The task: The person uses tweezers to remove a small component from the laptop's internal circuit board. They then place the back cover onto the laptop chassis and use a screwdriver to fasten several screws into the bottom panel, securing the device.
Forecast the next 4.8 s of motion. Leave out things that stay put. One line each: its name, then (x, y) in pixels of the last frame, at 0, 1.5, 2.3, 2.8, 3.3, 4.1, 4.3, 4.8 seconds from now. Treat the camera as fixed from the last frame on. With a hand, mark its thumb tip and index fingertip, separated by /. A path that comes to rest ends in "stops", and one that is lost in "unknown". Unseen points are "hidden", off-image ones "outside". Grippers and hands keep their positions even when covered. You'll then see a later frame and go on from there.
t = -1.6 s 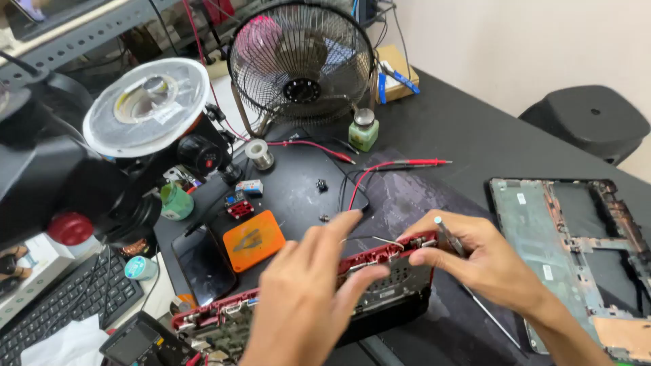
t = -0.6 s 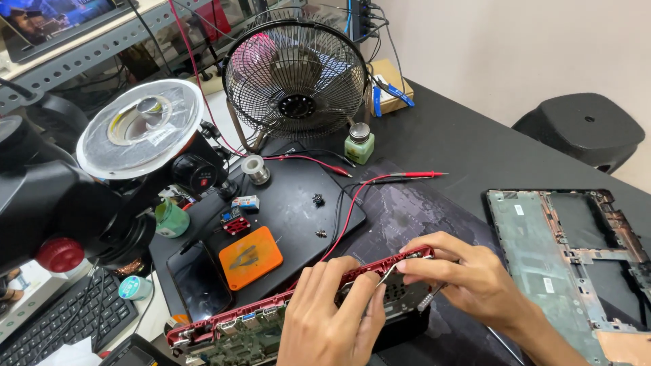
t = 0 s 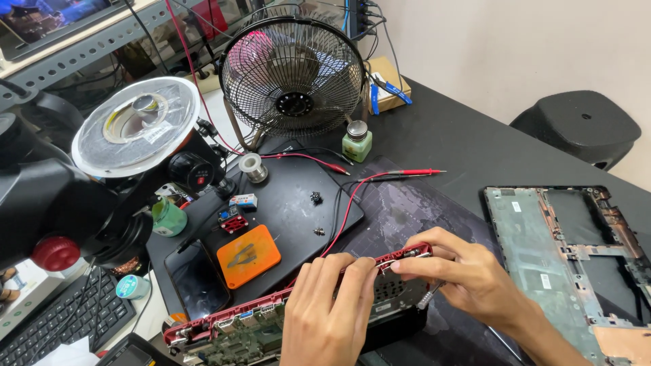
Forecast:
red laptop chassis: (290, 315) (285, 321) (283, 332) stops
metal tweezers: hidden (432, 284) (391, 275) (413, 262) (418, 265) (402, 272) (406, 269) (403, 264)
left hand: (373, 271)/(368, 259) (358, 272)/(354, 265) (360, 283)/(356, 265) (360, 279)/(353, 268) (365, 278)/(354, 272) (363, 288)/(355, 278) (362, 288)/(353, 278) (359, 284)/(351, 276)
right hand: (429, 276)/(399, 263) (408, 279)/(403, 257) (409, 282)/(407, 256) (421, 277)/(401, 254) (419, 277)/(396, 254) (408, 277)/(398, 252) (409, 274)/(401, 255) (401, 277)/(398, 253)

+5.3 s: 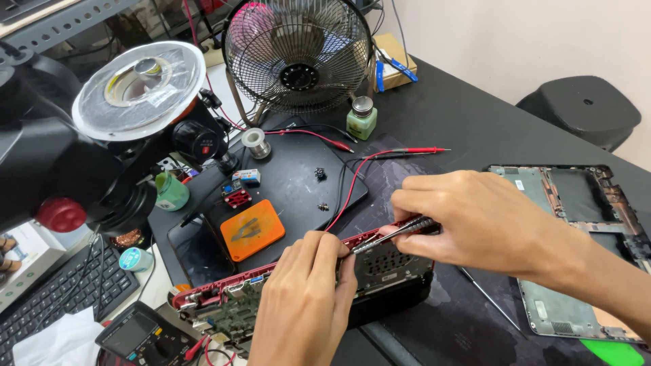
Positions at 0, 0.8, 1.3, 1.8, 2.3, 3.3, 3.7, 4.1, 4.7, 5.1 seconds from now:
red laptop chassis: (280, 297) (274, 303) (272, 304) (273, 303) (272, 305) (311, 295) (316, 298) (313, 298) (315, 301) (312, 305)
metal tweezers: (392, 234) (374, 242) (380, 240) (378, 245) (376, 250) (378, 249) (369, 344) (364, 343) stops
left hand: (350, 264)/(339, 256) (355, 265)/(341, 253) (352, 261)/(337, 255) (354, 270)/(340, 252) (358, 271)/(338, 259) (327, 269)/(319, 241) (336, 286)/(323, 262) (332, 281)/(318, 262) (316, 272)/(313, 264) (318, 265)/(317, 260)
right hand: (401, 243)/(406, 219) (386, 255)/(403, 221) (393, 252)/(405, 225) (379, 247)/(367, 225) (395, 250)/(392, 226) (377, 241)/(372, 223) (344, 298)/(356, 277) (344, 295)/(351, 277) (367, 294)/(349, 271) (367, 301)/(345, 272)

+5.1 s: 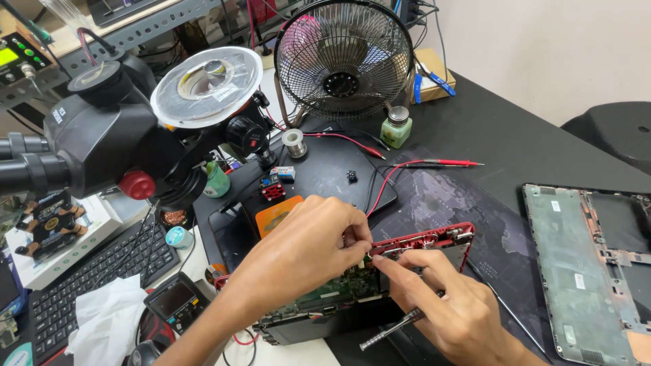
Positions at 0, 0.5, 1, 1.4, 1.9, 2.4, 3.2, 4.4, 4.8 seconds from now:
metal tweezers: (394, 327) (388, 326) (394, 323) (392, 320) (391, 348) (391, 329) (392, 318) (411, 304) (402, 332)
left hand: (360, 247)/(359, 244) (362, 246)/(357, 243) (358, 251)/(360, 244) (363, 258)/(360, 247) (365, 251)/(361, 246) (361, 245)/(361, 238) (363, 249)/(361, 239) (377, 255)/(373, 241) (369, 238)/(374, 231)
right hand: (401, 289)/(384, 257) (398, 291)/(379, 255) (407, 287)/(382, 257) (433, 287)/(391, 244) (387, 295)/(393, 279) (415, 295)/(388, 259) (425, 284)/(381, 246) (412, 264)/(414, 247) (385, 283)/(394, 271)

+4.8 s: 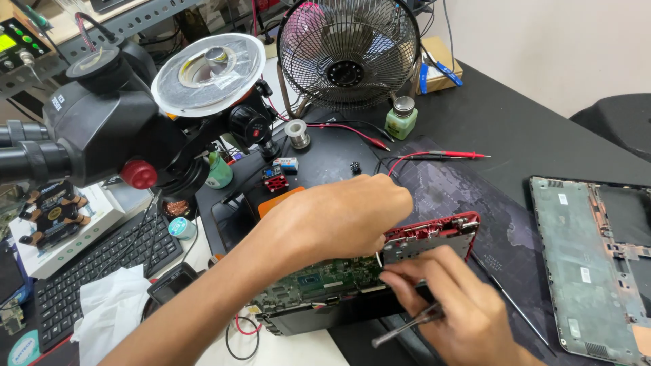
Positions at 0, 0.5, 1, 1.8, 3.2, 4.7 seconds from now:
red laptop chassis: (352, 274) (351, 274) (352, 276) (352, 274) (348, 267) (398, 298)
metal tweezers: (407, 325) (398, 320) (419, 323) (382, 346) (371, 336) (491, 197)
left hand: (373, 230)/(379, 223) (375, 225)/(373, 226) (377, 232)/(374, 227) (376, 234)/(370, 227) (379, 234)/(372, 207) (413, 254)/(415, 229)
right hand: (389, 276)/(400, 264) (393, 272)/(405, 267) (400, 267)/(412, 259) (385, 286)/(400, 281) (368, 310)/(367, 263) (492, 209)/(504, 192)

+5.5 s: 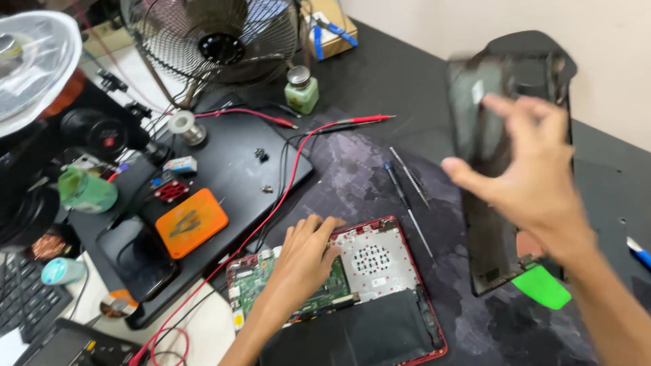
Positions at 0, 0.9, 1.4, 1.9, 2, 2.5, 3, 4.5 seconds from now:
red laptop chassis: (331, 303) (327, 279) (327, 279) (327, 279) (327, 279) (327, 279) (327, 279) (337, 292)
black laptop back cover: (509, 173) (348, 234) (353, 297) (352, 295) (355, 297) (355, 307) (348, 306) (359, 315)
left hand: (339, 250)/(339, 225) (227, 313)/(206, 248) outside/(219, 344) outside/(221, 344) outside/(224, 342) outside/(227, 344) (252, 356)/(232, 312) (221, 343)/(232, 317)

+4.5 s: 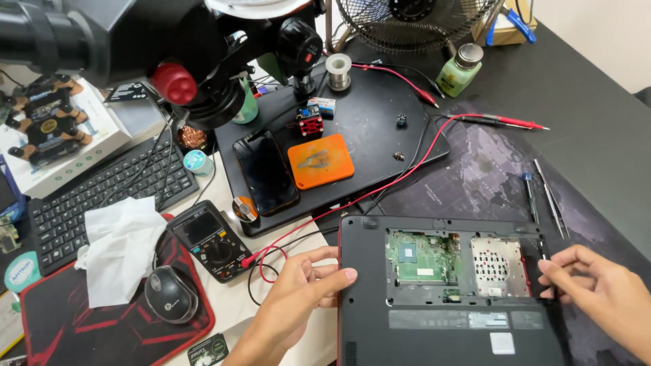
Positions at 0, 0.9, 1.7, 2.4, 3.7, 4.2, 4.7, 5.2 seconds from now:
red laptop chassis: (442, 274) (457, 228) (468, 245) (440, 237) (430, 242) (420, 288) (431, 322) (434, 250)
black laptop back cover: (448, 305) (456, 255) (471, 259) (444, 250) (433, 267) (428, 316) (438, 295) (443, 233)
left hand: (352, 274)/(353, 256) (344, 251)/(340, 215) (321, 261)/(325, 239) (344, 263)/(329, 231) (324, 307)/(316, 263) (323, 362)/(325, 336) (272, 301)/(295, 289) (455, 304)/(421, 234)
right hand: (546, 264)/(548, 268) (600, 234)/(576, 217) (470, 291)/(508, 215) (463, 255)/(491, 211) (537, 294)/(533, 265) (544, 350)/(531, 331) (562, 326)/(558, 280) (587, 258)/(586, 231)

